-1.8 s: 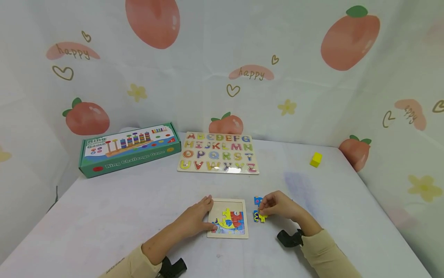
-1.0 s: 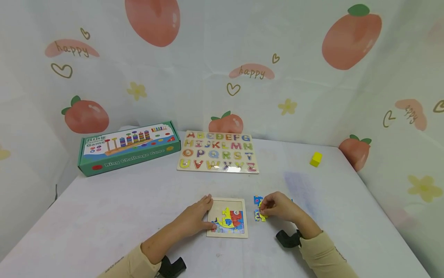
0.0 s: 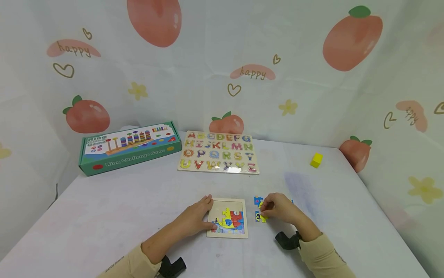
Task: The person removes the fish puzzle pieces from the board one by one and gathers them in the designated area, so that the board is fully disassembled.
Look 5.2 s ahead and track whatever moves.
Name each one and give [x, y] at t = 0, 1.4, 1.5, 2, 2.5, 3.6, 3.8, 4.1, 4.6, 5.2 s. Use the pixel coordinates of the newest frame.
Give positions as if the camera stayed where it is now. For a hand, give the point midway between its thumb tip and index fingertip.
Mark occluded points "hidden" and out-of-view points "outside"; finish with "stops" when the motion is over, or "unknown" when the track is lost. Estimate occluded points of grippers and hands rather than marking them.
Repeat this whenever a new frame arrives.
yellow puzzle piece with blue fin: [226, 216] [227, 215] [227, 215] [227, 214] [229, 213] [260, 213] [265, 214] [274, 215] stops
left hand: [213, 216] [223, 216] [223, 216] unknown
right hand: [260, 215] [226, 216] [226, 216] [226, 214] [227, 211] [260, 209] [266, 210] [274, 212] stops

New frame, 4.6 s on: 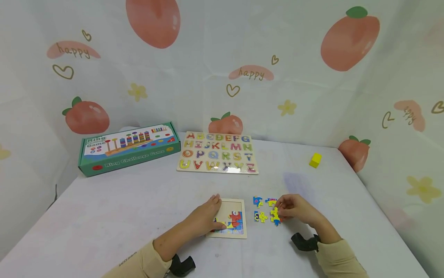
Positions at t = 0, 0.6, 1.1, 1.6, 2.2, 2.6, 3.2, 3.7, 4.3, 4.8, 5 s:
red fish-tail puzzle piece: [236, 216] [236, 216] [236, 216] [236, 216] [236, 216] [236, 216] [236, 216] [234, 216] [235, 216] [242, 211] [248, 211]
right hand: [275, 213] [274, 215] [273, 215] [274, 215] [264, 212] [244, 211] [233, 216] [235, 217] [234, 214] [241, 210] [248, 210]

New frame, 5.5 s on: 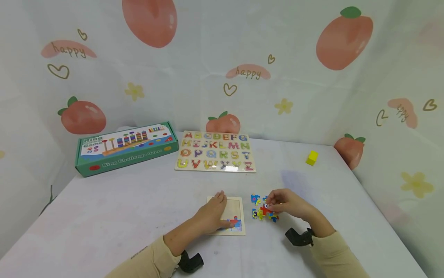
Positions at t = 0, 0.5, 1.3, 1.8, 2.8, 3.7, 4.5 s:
red fish-tail puzzle piece: [266, 209] [283, 214] [288, 217] [287, 216] [288, 215] hidden [288, 215]
right hand: [266, 209] [283, 213] [289, 215] [288, 214] [288, 214] [233, 211] [214, 222]

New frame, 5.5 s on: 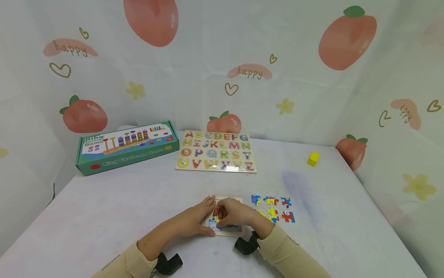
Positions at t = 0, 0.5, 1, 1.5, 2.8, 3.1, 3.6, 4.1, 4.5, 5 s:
light blue corner puzzle piece with small red fish: [214, 223] [214, 222] [217, 217] [232, 215] [258, 230] stops
right hand: [214, 223] [215, 222] [218, 215] [232, 214] [258, 228] stops

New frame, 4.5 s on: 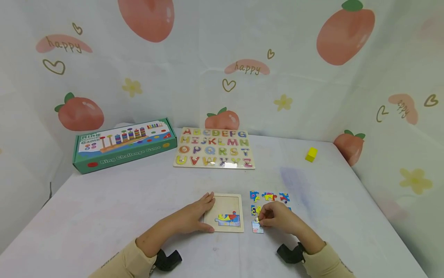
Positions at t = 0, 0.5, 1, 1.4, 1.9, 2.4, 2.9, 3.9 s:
blue and yellow fish-belly puzzle piece: [223, 220] [223, 220] [223, 220] [223, 220] [223, 221] [223, 220] [239, 218] [273, 226]
right hand: [257, 225] [257, 224] [244, 218] [225, 221] [224, 223] [225, 220] [242, 217] [274, 224]

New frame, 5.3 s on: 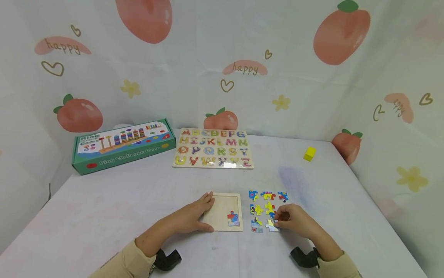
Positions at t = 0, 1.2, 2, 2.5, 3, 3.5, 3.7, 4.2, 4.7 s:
blue corner puzzle piece with red tab: [234, 219] [234, 219] [234, 220] [233, 220] [234, 219] [246, 217] [255, 218] [279, 220] [288, 224]
right hand: [273, 227] [247, 216] [230, 220] [231, 219] [231, 215] [243, 214] [254, 214] [280, 215] [290, 221]

